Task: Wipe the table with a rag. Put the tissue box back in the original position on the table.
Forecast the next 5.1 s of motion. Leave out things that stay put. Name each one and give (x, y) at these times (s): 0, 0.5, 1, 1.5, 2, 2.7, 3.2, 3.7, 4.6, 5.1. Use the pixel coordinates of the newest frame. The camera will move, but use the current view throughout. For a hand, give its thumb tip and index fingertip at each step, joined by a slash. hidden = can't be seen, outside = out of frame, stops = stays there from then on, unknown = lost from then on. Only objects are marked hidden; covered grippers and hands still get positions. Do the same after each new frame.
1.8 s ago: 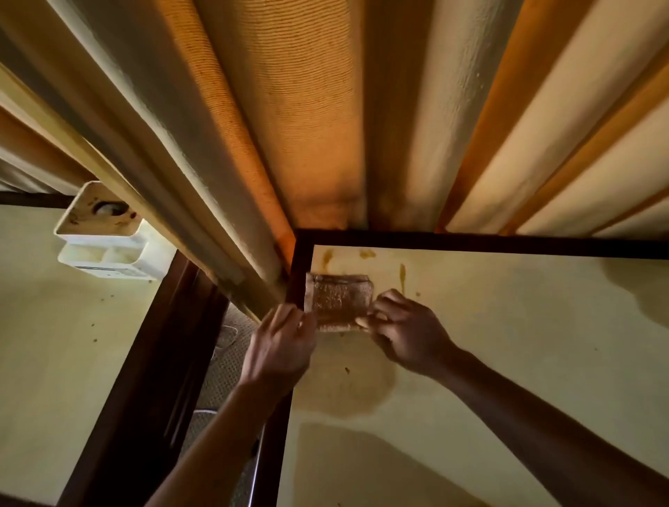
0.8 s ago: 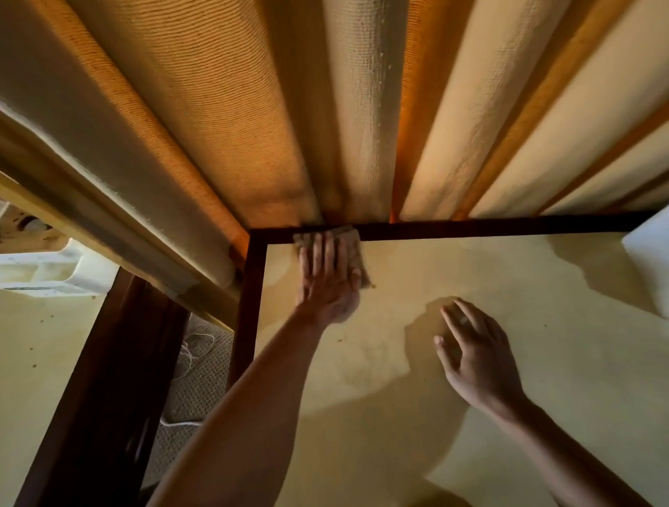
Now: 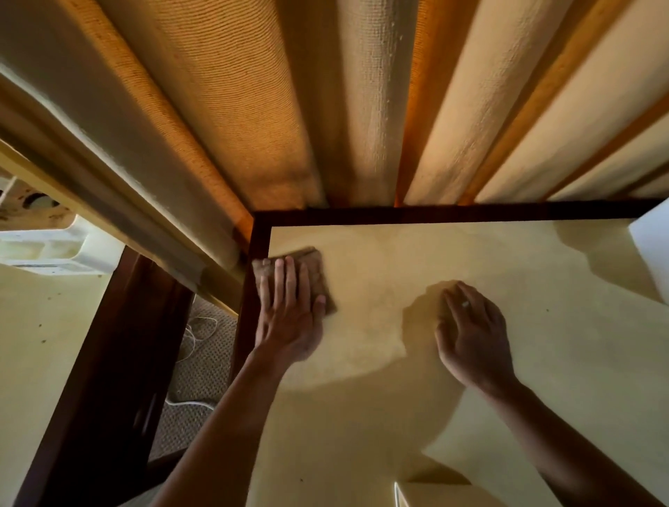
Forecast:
brown rag: (293, 280) (337, 317) (334, 319) (334, 310) (454, 375) outside outside outside outside outside
white tissue box with wooden lid: (439, 497) (439, 497) (439, 497) (439, 497) (439, 497) (439, 497) (439, 497) (439, 497) outside outside
left hand: (318, 293)/(300, 269) (357, 335)/(342, 296) (298, 373)/(304, 358) (290, 354)/(299, 338) (432, 385)/(418, 358) outside outside outside outside outside
right hand: (440, 319)/(449, 296) (437, 314)/(442, 294) (392, 370)/(368, 355) (379, 330)/(359, 314) (533, 405)/(511, 366) outside outside outside outside/(466, 498) outside/(446, 505)

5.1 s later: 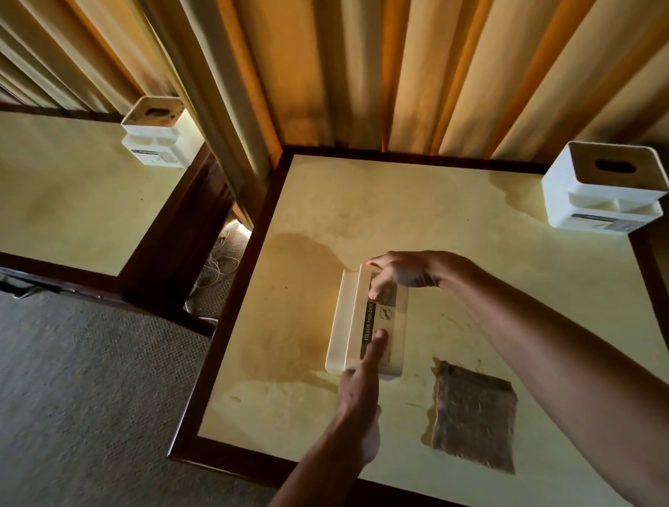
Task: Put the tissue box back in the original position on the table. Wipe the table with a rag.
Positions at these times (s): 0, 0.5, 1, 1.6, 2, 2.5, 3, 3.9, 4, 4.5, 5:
brown rag: (474, 416) (474, 416) hidden hidden hidden hidden hidden (479, 403) (501, 392) (421, 315) (426, 381)
white tissue box with wooden lid: (367, 320) (350, 255) (327, 202) (312, 173) (310, 161) stops
left hand: (384, 337)/(385, 344) (364, 288)/(359, 261) (315, 241)/(311, 199) (300, 209)/(284, 159) (297, 194)/(290, 157) (296, 188)/(291, 162) (295, 195)/(265, 169) (319, 352)/(314, 325) stops
right hand: (364, 298)/(362, 275) (373, 247)/(365, 224) (339, 220)/(355, 186) (315, 197)/(340, 171) (314, 188)/(337, 165) (315, 188)/(336, 163) (336, 189)/(369, 174) (456, 411)/(484, 383) (480, 397)/(508, 371) (396, 316)/(414, 293) (401, 390)/(421, 360)

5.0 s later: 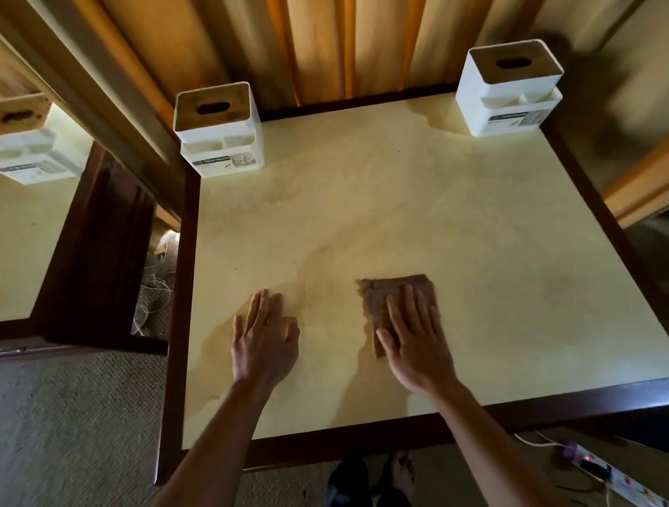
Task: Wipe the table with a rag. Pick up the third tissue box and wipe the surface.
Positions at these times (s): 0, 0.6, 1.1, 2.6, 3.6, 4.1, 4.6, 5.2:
brown rag: (401, 312) (405, 310) (404, 305) outside (20, 275) (18, 277) (8, 280) (8, 280)
left hand: (291, 319)/(278, 294) (384, 378)/(382, 346) (389, 337)/(392, 321) outside outside outside outside (23, 174)/(19, 137)
right hand: (380, 327)/(391, 295) (444, 375)/(439, 355) (460, 363)/(435, 336) outside (23, 323)/(7, 304) (4, 326)/(3, 307) (26, 196)/(52, 179) (43, 163)/(50, 136)

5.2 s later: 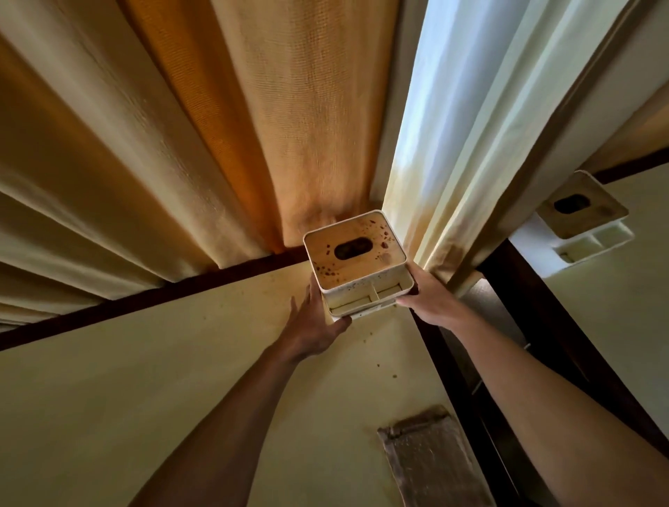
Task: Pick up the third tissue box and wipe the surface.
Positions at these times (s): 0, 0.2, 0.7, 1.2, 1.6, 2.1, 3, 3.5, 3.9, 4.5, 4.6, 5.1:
brown rag: (437, 462) (437, 462) (437, 462) (437, 462) (437, 462) (437, 462) (438, 477) (447, 467) (456, 447) outside outside (434, 440)
white tissue box with stained wooden lid: (359, 264) (358, 265) (326, 366) (304, 497) (299, 499) outside stops
left hand: (352, 314)/(323, 268) (351, 314)/(325, 270) (313, 434)/(287, 372) outside/(258, 492) outside/(254, 490) outside/(222, 490) (399, 430)/(398, 419) (412, 436)/(412, 416) (430, 396)/(427, 377) (496, 468)/(493, 447) (471, 453)/(479, 447) (401, 377)/(401, 366)
right hand: (396, 299)/(386, 264) (396, 300)/(386, 265) (374, 412)/(370, 351) outside/(352, 473) outside/(356, 475) outside/(381, 462) (454, 437)/(448, 410) (468, 423)/(469, 424) (497, 409)/(496, 410) (585, 466)/(579, 469) (551, 436)/(542, 435) (464, 373)/(456, 364)

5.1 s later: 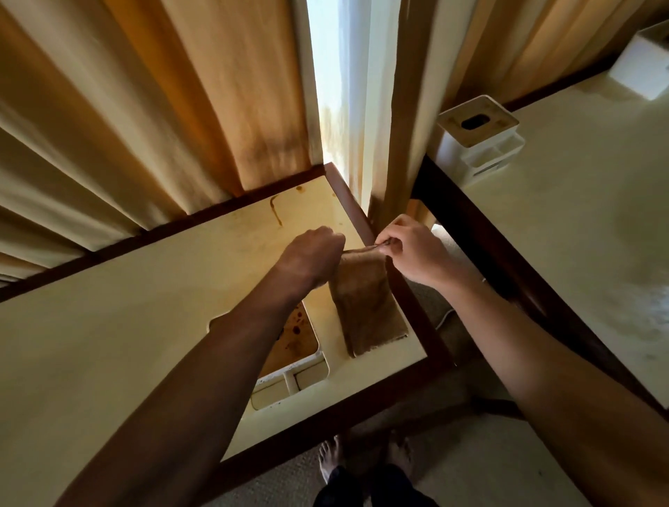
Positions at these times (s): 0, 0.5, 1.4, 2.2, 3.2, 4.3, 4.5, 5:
brown rag: (366, 299) (371, 311) (366, 319) (370, 312) (313, 321) (321, 353) (316, 324) (318, 328)
white tissue box with stained wooden lid: (282, 352) (282, 352) (282, 352) (270, 347) stops
left hand: (335, 255)/(336, 249) (366, 337)/(365, 334) (306, 331)/(275, 268) (284, 374)/(269, 283) (286, 374)/(272, 280) (287, 371)/(272, 282) (291, 370)/(272, 281) (293, 365)/(268, 281)
right hand: (382, 245)/(377, 241) (408, 345)/(402, 334) (357, 292)/(372, 286) (334, 308)/(364, 277) (313, 308)/(315, 305) (314, 330)/(314, 315) (304, 305)/(302, 295) (310, 327)/(303, 304)

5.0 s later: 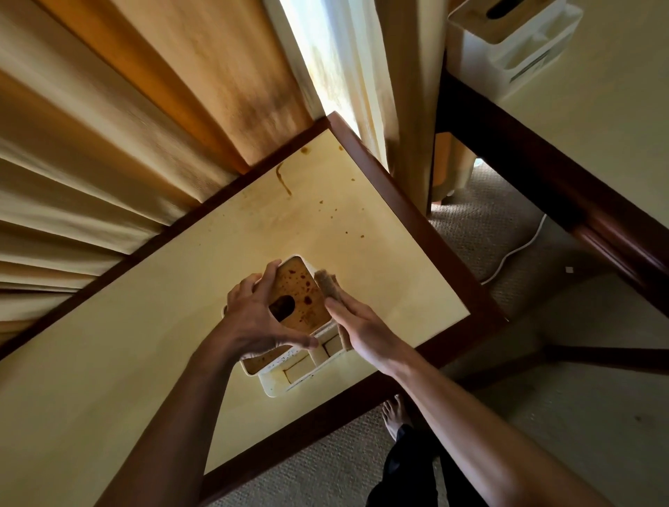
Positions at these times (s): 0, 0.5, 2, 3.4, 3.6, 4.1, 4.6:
brown rag: (333, 300) (336, 296) (362, 299) (359, 306) (352, 310) (327, 290) (321, 285)
left hand: (314, 342)/(277, 256) (316, 342)/(275, 256) (308, 346)/(256, 265) (308, 370)/(269, 258) (305, 371)/(267, 260) (308, 369)/(268, 258) (309, 366)/(268, 259)
right hand: (324, 300)/(317, 275) (326, 278)/(328, 269) (358, 286)/(342, 289) (352, 290)/(341, 281) (347, 297)/(334, 288) (306, 277)/(316, 259) (307, 279)/(300, 258)

